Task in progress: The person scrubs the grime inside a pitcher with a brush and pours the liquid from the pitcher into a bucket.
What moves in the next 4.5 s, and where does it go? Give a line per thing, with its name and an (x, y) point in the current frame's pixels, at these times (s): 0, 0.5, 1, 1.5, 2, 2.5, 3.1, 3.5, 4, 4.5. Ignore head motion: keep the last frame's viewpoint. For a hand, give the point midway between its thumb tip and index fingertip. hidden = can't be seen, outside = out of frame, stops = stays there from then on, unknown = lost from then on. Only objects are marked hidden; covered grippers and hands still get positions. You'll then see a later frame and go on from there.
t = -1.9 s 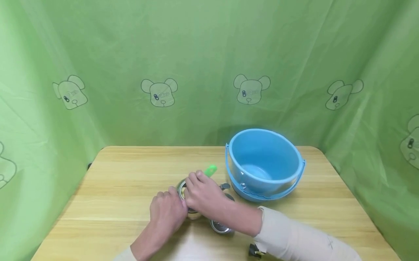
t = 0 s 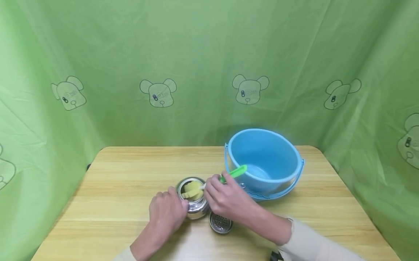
yellow sponge brush with green handle: (214, 183) (218, 180) (221, 179) (225, 177) (233, 174) (242, 171) (254, 169) (264, 167) (278, 166) (293, 167)
right hand: (219, 185) (224, 183) (226, 182) (231, 179) (238, 175) (248, 171) (261, 169) (273, 166) (290, 165) (305, 166)

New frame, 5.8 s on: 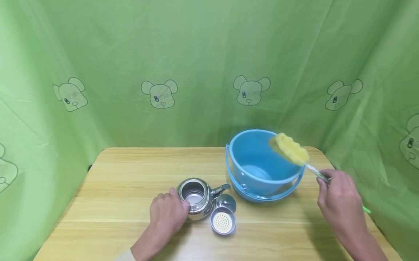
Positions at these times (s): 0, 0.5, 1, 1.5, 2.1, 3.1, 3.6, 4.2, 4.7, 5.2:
yellow sponge brush with green handle: (318, 174) (326, 182) (332, 188) (335, 191) (332, 197) (323, 211) stops
right hand: (330, 175) (335, 181) (341, 187) (345, 190) (340, 194) (330, 206) (330, 208) (330, 209) (329, 207) (315, 209)

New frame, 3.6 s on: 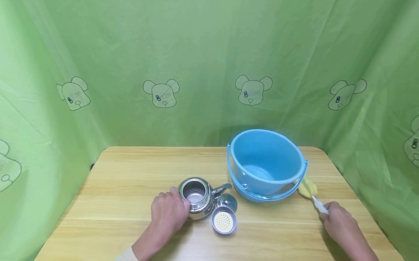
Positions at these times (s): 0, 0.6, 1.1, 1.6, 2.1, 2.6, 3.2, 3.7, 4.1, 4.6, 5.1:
right hand: (332, 209) (332, 209) (331, 208) (316, 210) (293, 210) (273, 210) (254, 205) (240, 198) (231, 191) (220, 184) (216, 186)

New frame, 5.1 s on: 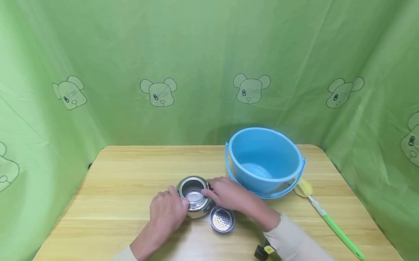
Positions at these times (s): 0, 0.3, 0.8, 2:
stainless steel pitcher: (195, 196) (195, 197) (194, 197) (189, 189)
left hand: (188, 199) (190, 196) (191, 192) (184, 183)

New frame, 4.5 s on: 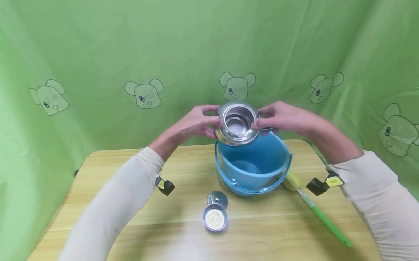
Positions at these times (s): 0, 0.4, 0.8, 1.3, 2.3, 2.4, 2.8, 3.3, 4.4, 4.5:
stainless steel pitcher: hidden (241, 125) (246, 128) stops

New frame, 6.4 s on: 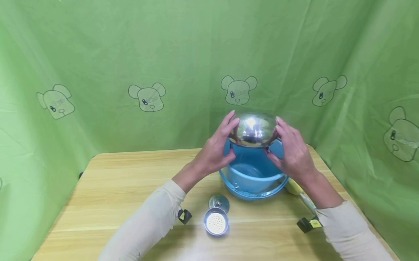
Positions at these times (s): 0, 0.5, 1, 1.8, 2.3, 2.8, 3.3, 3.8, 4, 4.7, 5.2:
stainless steel pitcher: (253, 130) (255, 129) (257, 128) (260, 127) (260, 126) (260, 126) (251, 127) (240, 126) (236, 129) (216, 139) (204, 149)
left hand: (243, 135) (244, 134) (244, 134) (247, 134) (246, 133) (246, 132) (239, 131) (232, 132) (228, 133) (209, 138) (196, 145)
right hand: (279, 138) (281, 137) (283, 137) (285, 136) (287, 135) (285, 135) (276, 133) (268, 133) (264, 134) (245, 139) (232, 149)

